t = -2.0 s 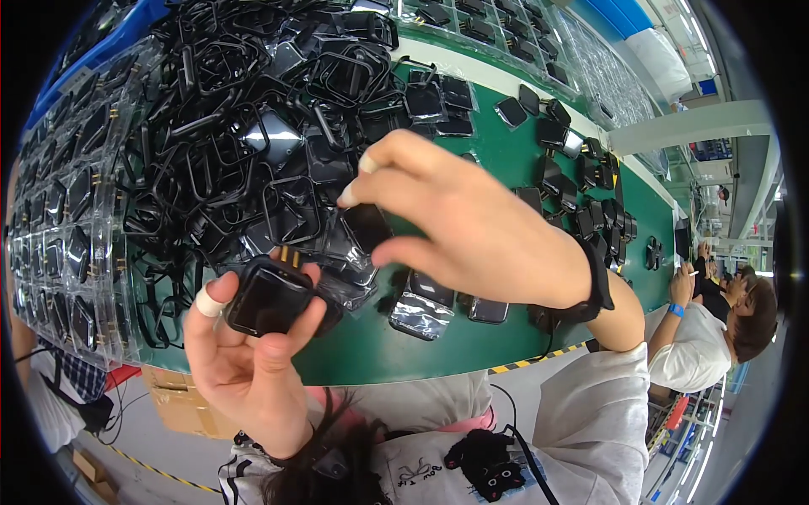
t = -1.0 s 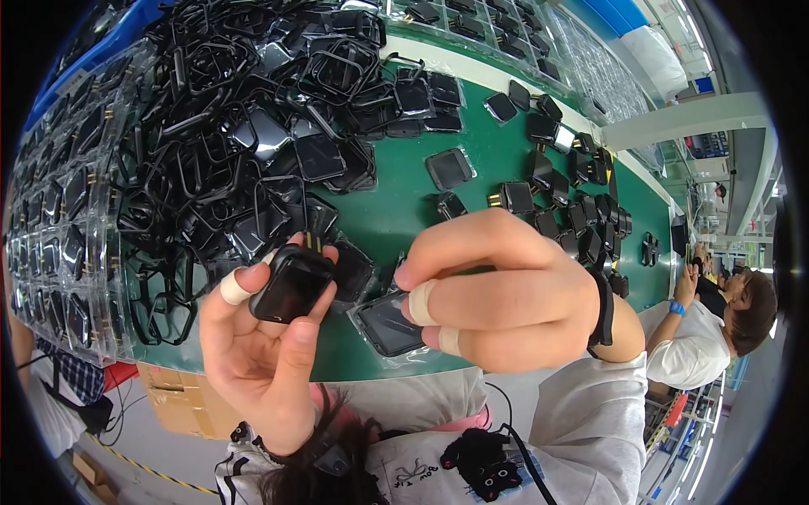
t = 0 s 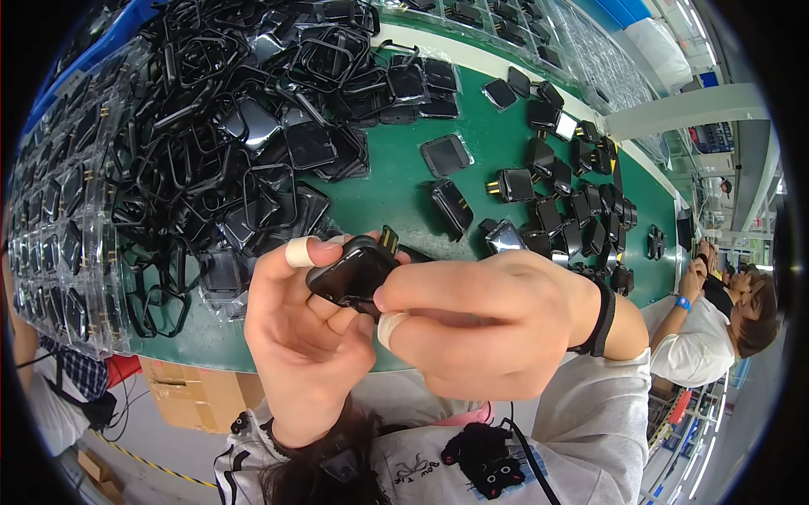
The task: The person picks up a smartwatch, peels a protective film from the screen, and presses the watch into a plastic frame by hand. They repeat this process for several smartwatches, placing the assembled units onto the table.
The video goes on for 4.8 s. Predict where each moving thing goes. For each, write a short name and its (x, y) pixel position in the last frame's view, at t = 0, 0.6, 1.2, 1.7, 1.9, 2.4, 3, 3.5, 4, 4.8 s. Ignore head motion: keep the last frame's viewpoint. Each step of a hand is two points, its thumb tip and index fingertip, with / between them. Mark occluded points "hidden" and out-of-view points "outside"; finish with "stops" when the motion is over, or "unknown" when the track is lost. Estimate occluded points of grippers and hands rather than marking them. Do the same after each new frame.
black smartwatch: (353, 271) (354, 264) (356, 252) (384, 272) (380, 295) (388, 340) (408, 304) (412, 294) stops
black smartwatch: hidden hidden hidden hidden hidden hidden (542, 154) (523, 117) (480, 127) (314, 282)
tinted screen cover: (368, 303) (362, 296) (382, 325) (377, 281) (376, 292) (388, 336) (409, 304) (412, 293) stops
left hand: (366, 326)/(326, 241) (368, 329)/(331, 235) (360, 324)/(329, 226) (391, 319)/(352, 233) (384, 316)/(332, 251) (366, 330)/(352, 323) (401, 299)/(393, 269) (393, 303)/(378, 266) (365, 306)/(346, 225) (341, 315)/(306, 219)
right hand: (427, 308)/(447, 332) (422, 300)/(453, 326) (420, 313)/(445, 311) (393, 285)/(398, 241) (399, 314)/(399, 269) (392, 341)/(410, 307) (508, 111)/(494, 75) (520, 139)/(524, 124) (470, 162)/(469, 120) (393, 237)/(385, 186)

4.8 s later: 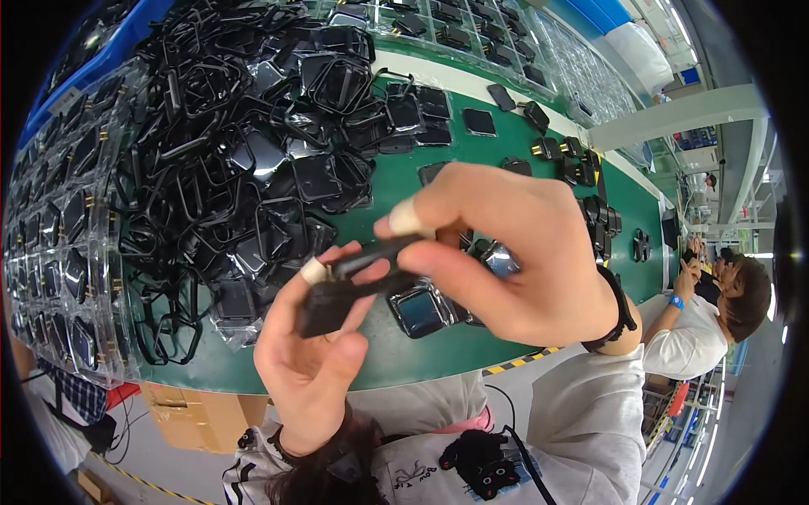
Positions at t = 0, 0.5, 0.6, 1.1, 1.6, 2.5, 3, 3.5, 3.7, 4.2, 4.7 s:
black smartwatch: (327, 307) (383, 324) (379, 326) (368, 321) (371, 308) (362, 304) (368, 297) (382, 334) (381, 350) (390, 328) hidden
tinted screen cover: hidden (443, 102) (443, 102) (443, 102) (435, 96) (496, 311) (400, 327) (388, 340) (391, 356) (406, 335) hidden
black plastic watch frame: (373, 256) (386, 323) (383, 325) (372, 321) (373, 308) (365, 305) (369, 298) (383, 336) (383, 352) (393, 330) hidden
left hand: (359, 338)/(316, 248) (415, 348)/(362, 268) (406, 358)/(359, 275) (396, 353)/(359, 276) (381, 339)/(360, 249) (362, 336)/(340, 258) (390, 340)/(353, 258) (386, 352)/(347, 301) (391, 351)/(364, 324) (370, 346)/(345, 317) (357, 351)/(309, 341)
right hand: (404, 267)/(398, 223) (409, 290)/(382, 281) (409, 297)/(380, 285) (399, 302)/(371, 291) (441, 104)/(444, 79) (486, 323)/(511, 332) (415, 324)/(408, 297) (401, 350)/(399, 317) (397, 356)/(400, 323) (401, 357)/(396, 311) (378, 386)/(376, 351)

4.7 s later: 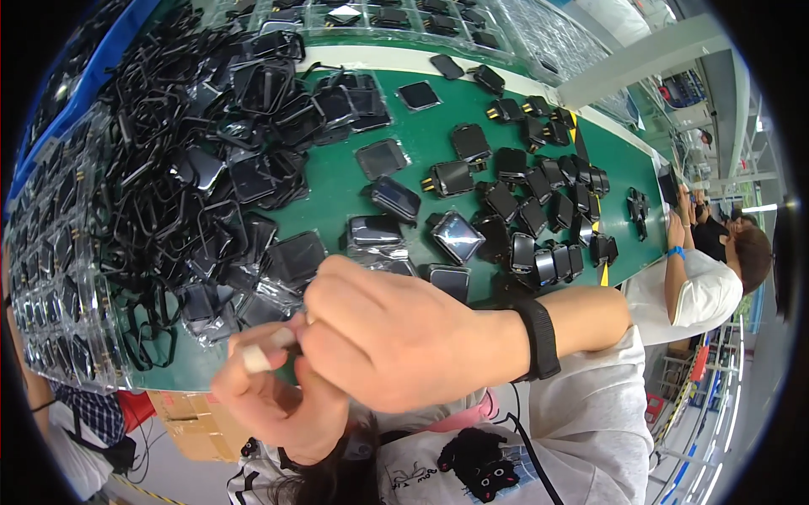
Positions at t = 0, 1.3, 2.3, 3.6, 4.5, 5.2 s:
smartwatch with blue fitness display: hidden (308, 302) (235, 315) (314, 291) (322, 336) (313, 342)
tinted screen cover: hidden hidden hidden (314, 292) (322, 332) (313, 342)
black plastic watch frame: hidden (316, 311) (235, 315) (314, 291) (322, 336) (313, 342)
left hand: (314, 341)/(255, 332) (305, 334)/(272, 248) (235, 340)/(195, 292) (306, 333)/(278, 259) (324, 338)/(292, 318) (295, 333)/(264, 304)
right hand: (333, 375)/(319, 338) (337, 278)/(312, 268) (340, 252)/(305, 234) (340, 296)/(317, 254) (338, 349)/(332, 312) (490, 141)/(483, 109)

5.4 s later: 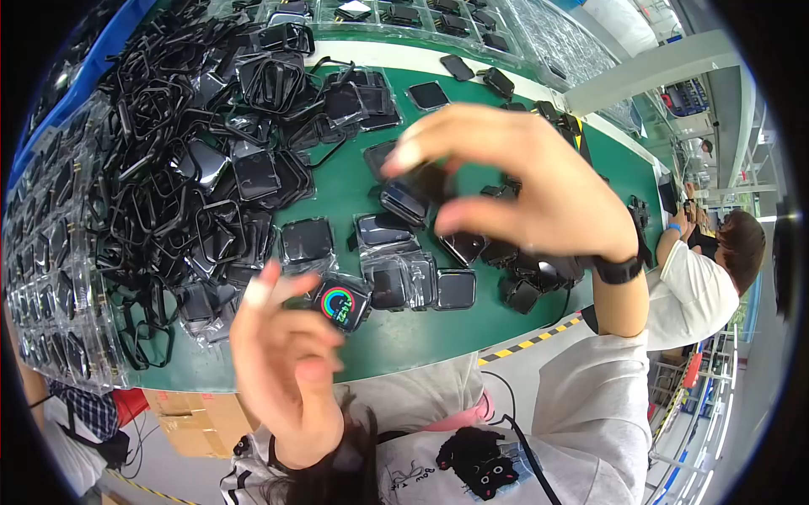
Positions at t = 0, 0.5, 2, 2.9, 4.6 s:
black smartwatch: (430, 183) (262, 319) (324, 320) (299, 298) (352, 383)
tinted screen cover: hidden hidden hidden (407, 239) (351, 379)
black plastic watch frame: hidden (309, 211) (324, 319) (299, 298) (352, 383)
left hand: (323, 333)/(269, 282) (225, 345)/(242, 281) (328, 338)/(298, 260) (299, 337)/(265, 254) (346, 359)/(324, 361)
right hand: (445, 219)/(413, 171) (336, 217)/(306, 195) (327, 303)/(299, 286) (417, 277)/(424, 198) (365, 399)/(363, 356)

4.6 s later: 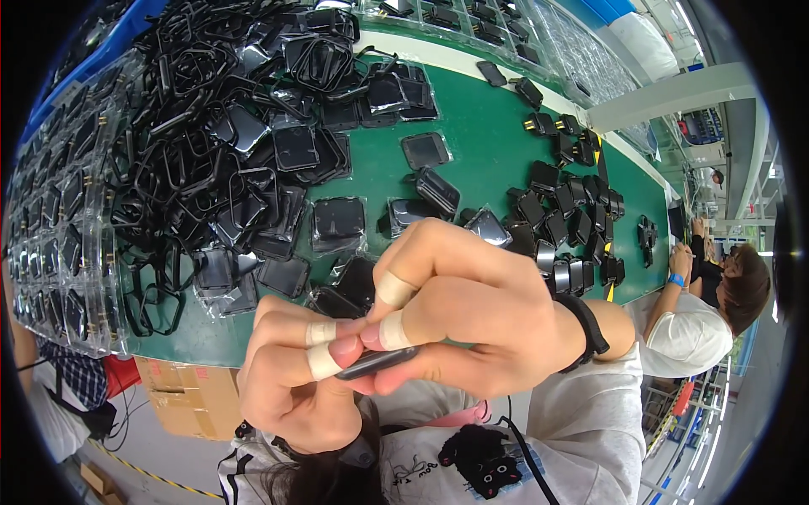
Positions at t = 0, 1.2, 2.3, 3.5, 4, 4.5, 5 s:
black smartwatch: (377, 362) (348, 314) (377, 363) hidden hidden hidden hidden
smartwatch with rainbow clock display: hidden hidden hidden (495, 267) (506, 268) (235, 272) (320, 246)
tinted screen cover: (377, 359) (348, 314) hidden hidden hidden hidden hidden
black plastic watch frame: (377, 362) (348, 314) (377, 363) hidden hidden hidden hidden
black plastic watch frame: hidden hidden hidden hidden hidden (342, 135) (311, 215)
left hand: (370, 340)/(350, 338) (340, 329)/(271, 299) (379, 370)/(329, 369) (448, 244)/(472, 181) (457, 292)/(444, 222) (235, 285)/(188, 233) (333, 281)/(279, 201)
right hand: (389, 380)/(393, 335) (475, 141)/(464, 115) (402, 367)/(410, 339) (521, 129)/(530, 108) (532, 266)/(527, 213) (379, 125)/(353, 112) (354, 214)/(346, 190)

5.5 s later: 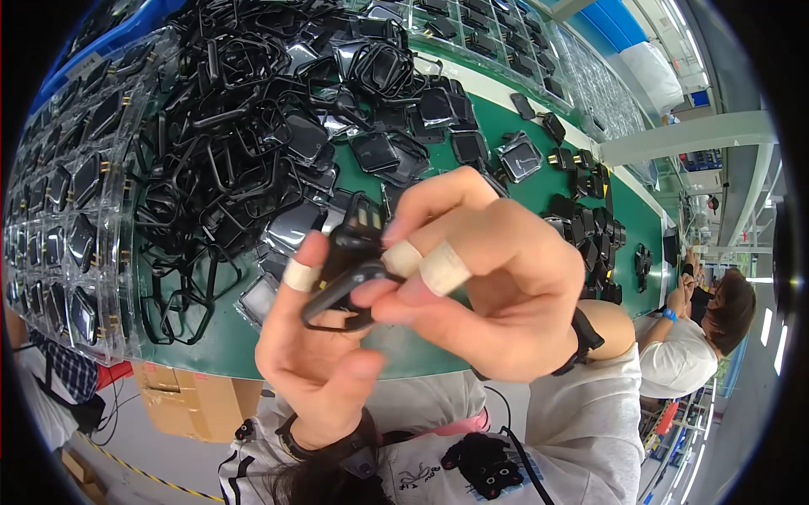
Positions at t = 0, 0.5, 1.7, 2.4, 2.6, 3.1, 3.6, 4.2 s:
smartwatch with rainbow clock display: (353, 252) (365, 326) (349, 262) (407, 298) (415, 299) (431, 336) (444, 329) (430, 387)
tinted screen cover: hidden hidden (412, 304) (415, 302) (419, 300) (436, 333) (452, 328) hidden
black plastic watch frame: (346, 298) (363, 327) (352, 263) (411, 299) (419, 300) (436, 336) (452, 330) (450, 385)
left hand: (364, 351)/(296, 234) (368, 363)/(334, 298) (362, 313)/(295, 226) (417, 339)/(381, 253) (431, 342)/(397, 258) (430, 336)/(409, 309) (430, 347)/(424, 332) (446, 412)/(438, 460)
right hand: (404, 298)/(425, 279) (388, 315)/(379, 272) (443, 292)/(430, 303) (440, 287)/(443, 263) (434, 301)/(436, 274) (449, 348)/(451, 310) (454, 359)/(452, 299) (448, 419)/(467, 413)

